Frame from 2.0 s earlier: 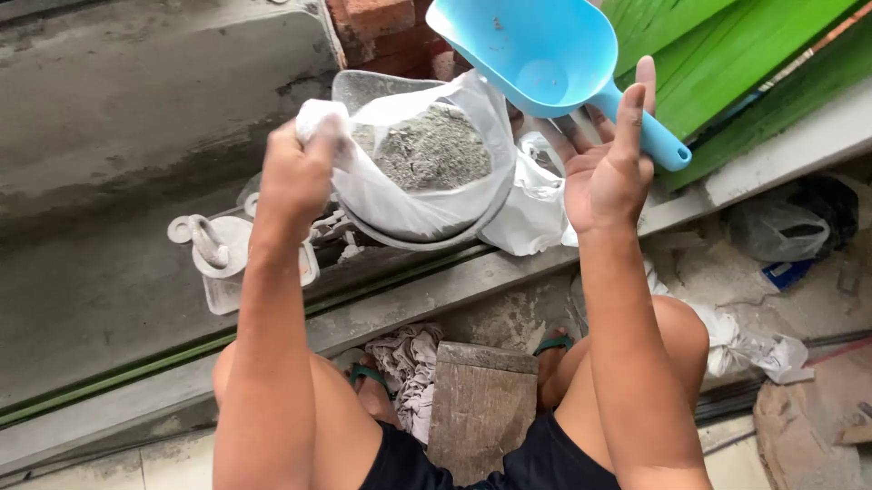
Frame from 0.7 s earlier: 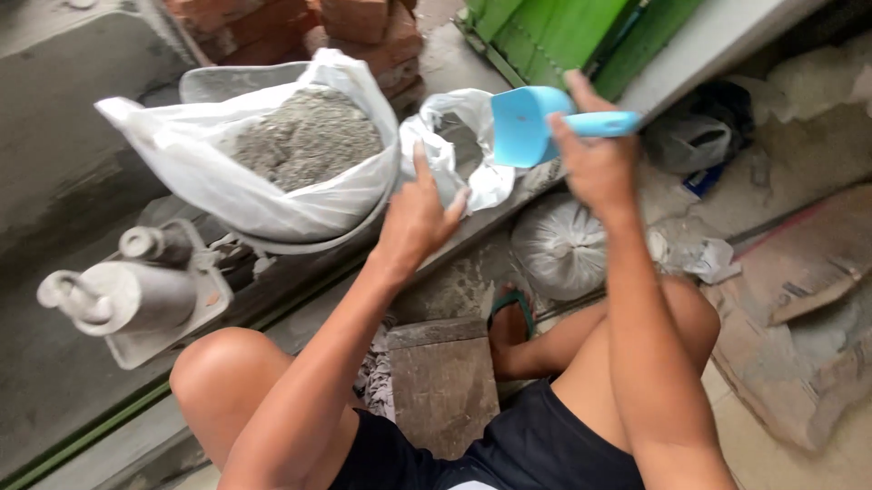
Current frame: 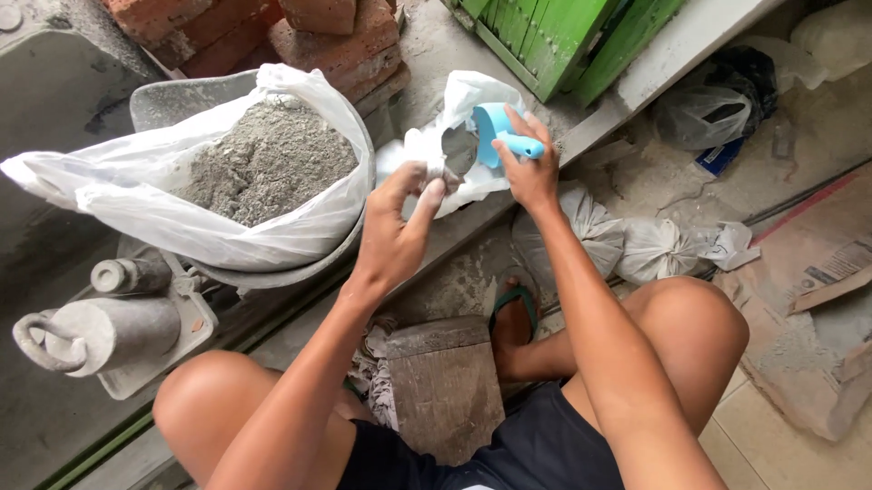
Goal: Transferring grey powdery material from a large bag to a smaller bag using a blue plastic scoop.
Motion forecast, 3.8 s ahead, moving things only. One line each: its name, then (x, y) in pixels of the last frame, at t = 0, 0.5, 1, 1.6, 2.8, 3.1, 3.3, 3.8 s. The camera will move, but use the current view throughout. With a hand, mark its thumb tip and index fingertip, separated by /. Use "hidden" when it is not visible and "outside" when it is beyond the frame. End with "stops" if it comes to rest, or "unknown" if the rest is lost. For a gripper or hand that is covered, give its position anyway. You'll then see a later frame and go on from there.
blue plastic scoop: (499, 136) (510, 113) (513, 131) (487, 149) (465, 164) (468, 159) (459, 160) (505, 137)
small white plastic bag of powder: (456, 147) (459, 144) (460, 155) (453, 148) (454, 144) (444, 142) (443, 147) (438, 164)
left hand: (444, 182)/(456, 179) (449, 225)/(423, 180) (456, 257)/(455, 219) (426, 262)/(450, 208) (439, 253)/(441, 197) (447, 250)/(448, 212) (451, 235)/(438, 186) (401, 182)/(405, 148)
right hand: (497, 142)/(510, 107) (499, 130)/(501, 97) (496, 139)/(501, 115) (469, 164)/(462, 155) (454, 162)/(455, 153) (480, 153)/(480, 144) (470, 155)/(469, 146) (570, 137)/(551, 131)

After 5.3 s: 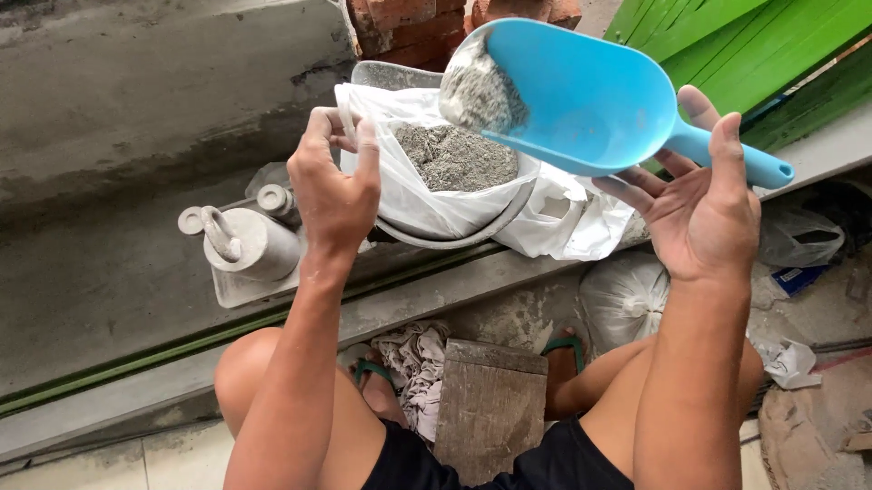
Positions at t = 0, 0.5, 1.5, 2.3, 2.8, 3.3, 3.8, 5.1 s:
blue plastic scoop: (593, 106) (537, 144) (513, 141) (729, 115) (622, 208) (598, 198) (573, 212) (562, 220)
small white plastic bag of powder: (565, 215) (565, 215) (565, 215) (565, 215) (622, 197) (597, 191) (642, 164) (616, 184)
left hand: (365, 123)/(361, 138) (378, 150)/(377, 99) (359, 115)/(374, 112) (584, 162)/(574, 110) (576, 261)/(532, 193) (566, 261)/(534, 242) (567, 213)/(573, 221) (573, 293)/(563, 266)
right hand: (733, 127)/(681, 97) (632, 149)/(613, 110) (561, 204)/(589, 146) (850, 176)/(842, 140) (628, 216)/(638, 193) (588, 221)/(583, 194) (567, 223)/(562, 201) (550, 219)/(554, 203)

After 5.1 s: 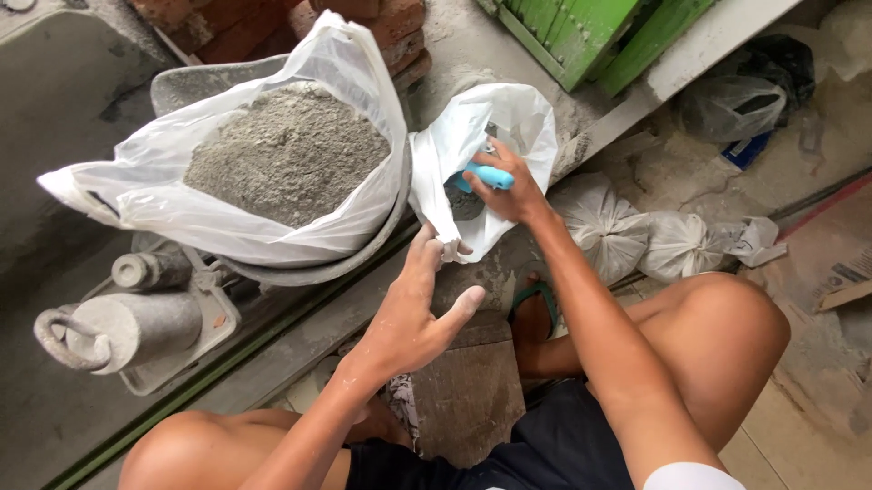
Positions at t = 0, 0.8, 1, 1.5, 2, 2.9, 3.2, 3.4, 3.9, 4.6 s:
blue plastic scoop: (481, 174) (484, 152) (501, 147) (542, 124) (555, 123) (419, 83) (350, 106) (320, 124) (302, 117) (296, 153)
large translucent white bag of powder: (266, 161) (266, 161) (266, 161) (266, 161) (266, 161) (266, 161) (277, 187) (274, 190) (273, 178) (284, 187)
left hand: (480, 290)/(468, 256) (483, 278)/(461, 230) (485, 277)/(459, 232) (485, 264)/(448, 203) (490, 217)/(426, 168) (198, 204)/(144, 186) (193, 205)/(196, 226) (178, 220)/(189, 217) (148, 223)/(176, 218) (146, 224)/(184, 219)
right hand: (468, 178)/(468, 158) (492, 139)/(491, 126) (524, 139)/(524, 126) (594, 131)/(579, 120) (651, 107)/(614, 97) (523, 43)/(488, 16) (407, 90)/(403, 26) (375, 138)/(367, 63) (373, 147)/(357, 77) (352, 211)/(323, 163)

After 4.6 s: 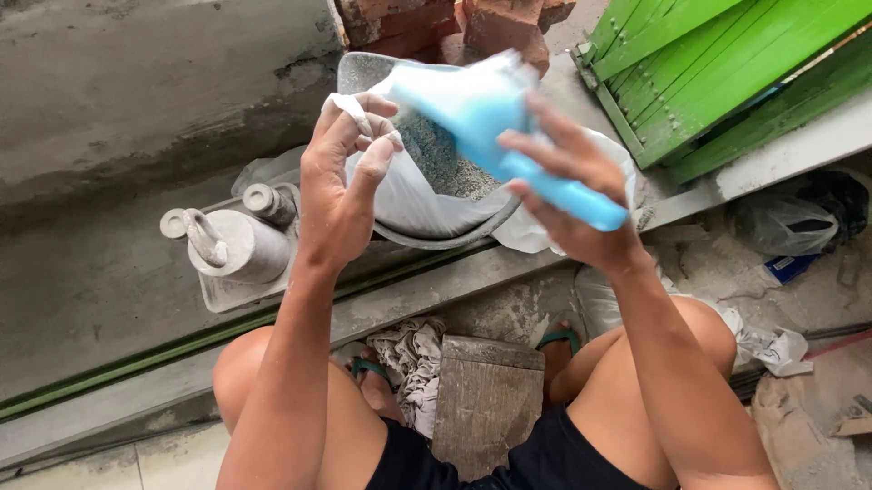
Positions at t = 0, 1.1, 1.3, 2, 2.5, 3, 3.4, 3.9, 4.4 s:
blue plastic scoop: (490, 129) (678, 84) (716, 124) (591, 206) (614, 186) (591, 186) (584, 201) (566, 206) (575, 197)
small white plastic bag of powder: (559, 204) (559, 204) (559, 204) (621, 186) (612, 200) (593, 195) (581, 201) (573, 202) (570, 201)
large translucent white bag of powder: (436, 161) (437, 141) stops
left hand: (384, 143)/(400, 150) (521, 217)/(512, 203) (575, 255)/(559, 189) (583, 248)/(585, 236) (553, 288)/(582, 255) (545, 296)/(552, 291) (540, 300)/(538, 290) (522, 281)/(527, 271) (532, 279)/(538, 265)
right hand: (511, 186)/(510, 142) (779, 141)/(774, 102) (809, 163)/(814, 134) (588, 217)/(593, 191) (594, 200)/(598, 178) (577, 207)/(576, 194) (571, 217)/(567, 207) (556, 220)/(555, 216) (574, 195)/(575, 195)

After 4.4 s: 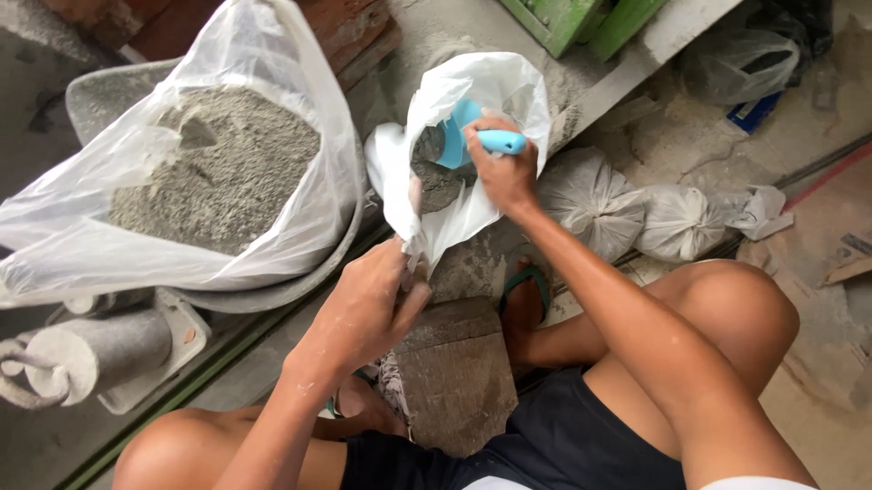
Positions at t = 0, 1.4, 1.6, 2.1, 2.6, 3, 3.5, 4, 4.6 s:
blue plastic scoop: (470, 135) (490, 108) (525, 101) (569, 51) (356, 64) (292, 112) (221, 165) (203, 184) (174, 180)
small white plastic bag of powder: (450, 157) (449, 158) (450, 169) (371, 261) stops
large translucent white bag of powder: (211, 174) (211, 174) (211, 174) (211, 174) (211, 174) (217, 187) (219, 207) (220, 203) (209, 196)
left hand: (421, 280)/(422, 262) (426, 218)/(400, 187) (429, 218)/(404, 196) (419, 237)/(416, 244) outside (102, 256)/(110, 286) (96, 311)/(95, 279) (92, 313)/(97, 269) (79, 311)/(98, 268)
right hand: (468, 133)/(469, 132) (564, 97)/(553, 101) (620, 85)/(599, 91) (760, 56)/(697, 52) (537, 59)/(488, 29) (393, 94)/(390, 65) (319, 158)/(323, 105) (297, 212)/(287, 151) (290, 243)/(273, 183)

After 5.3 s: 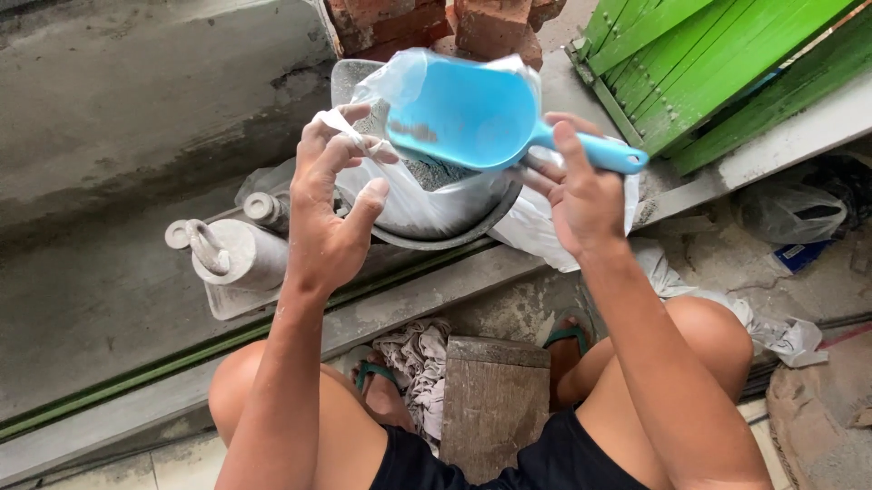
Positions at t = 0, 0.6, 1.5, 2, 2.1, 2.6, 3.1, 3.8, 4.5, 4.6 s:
blue plastic scoop: (484, 117) (484, 124) (476, 119) (443, 138) (441, 140) (462, 114) (457, 122) (520, 72) (535, 117) (517, 134)
large translucent white bag of powder: (433, 163) (429, 156) (432, 165) (426, 168) (425, 167) (425, 168) (425, 162) (422, 148) stops
left hand: (379, 186)/(396, 161) (363, 152)/(372, 166) (347, 151)/(363, 142) (329, 164)/(377, 149) (322, 165)/(378, 150) (326, 160)/(377, 153) (323, 162)/(370, 159) (341, 149)/(350, 169) (343, 143)/(337, 178) (345, 144)/(338, 182)
right hand: (557, 129)/(547, 120) (518, 183)/(520, 147) (573, 125)/(551, 124) (528, 119)/(512, 118) (526, 121)/(511, 122) (554, 105)/(541, 103) (544, 114)/(536, 109) (628, 91)/(610, 85) (611, 145)/(613, 128) (565, 177)/(571, 150)

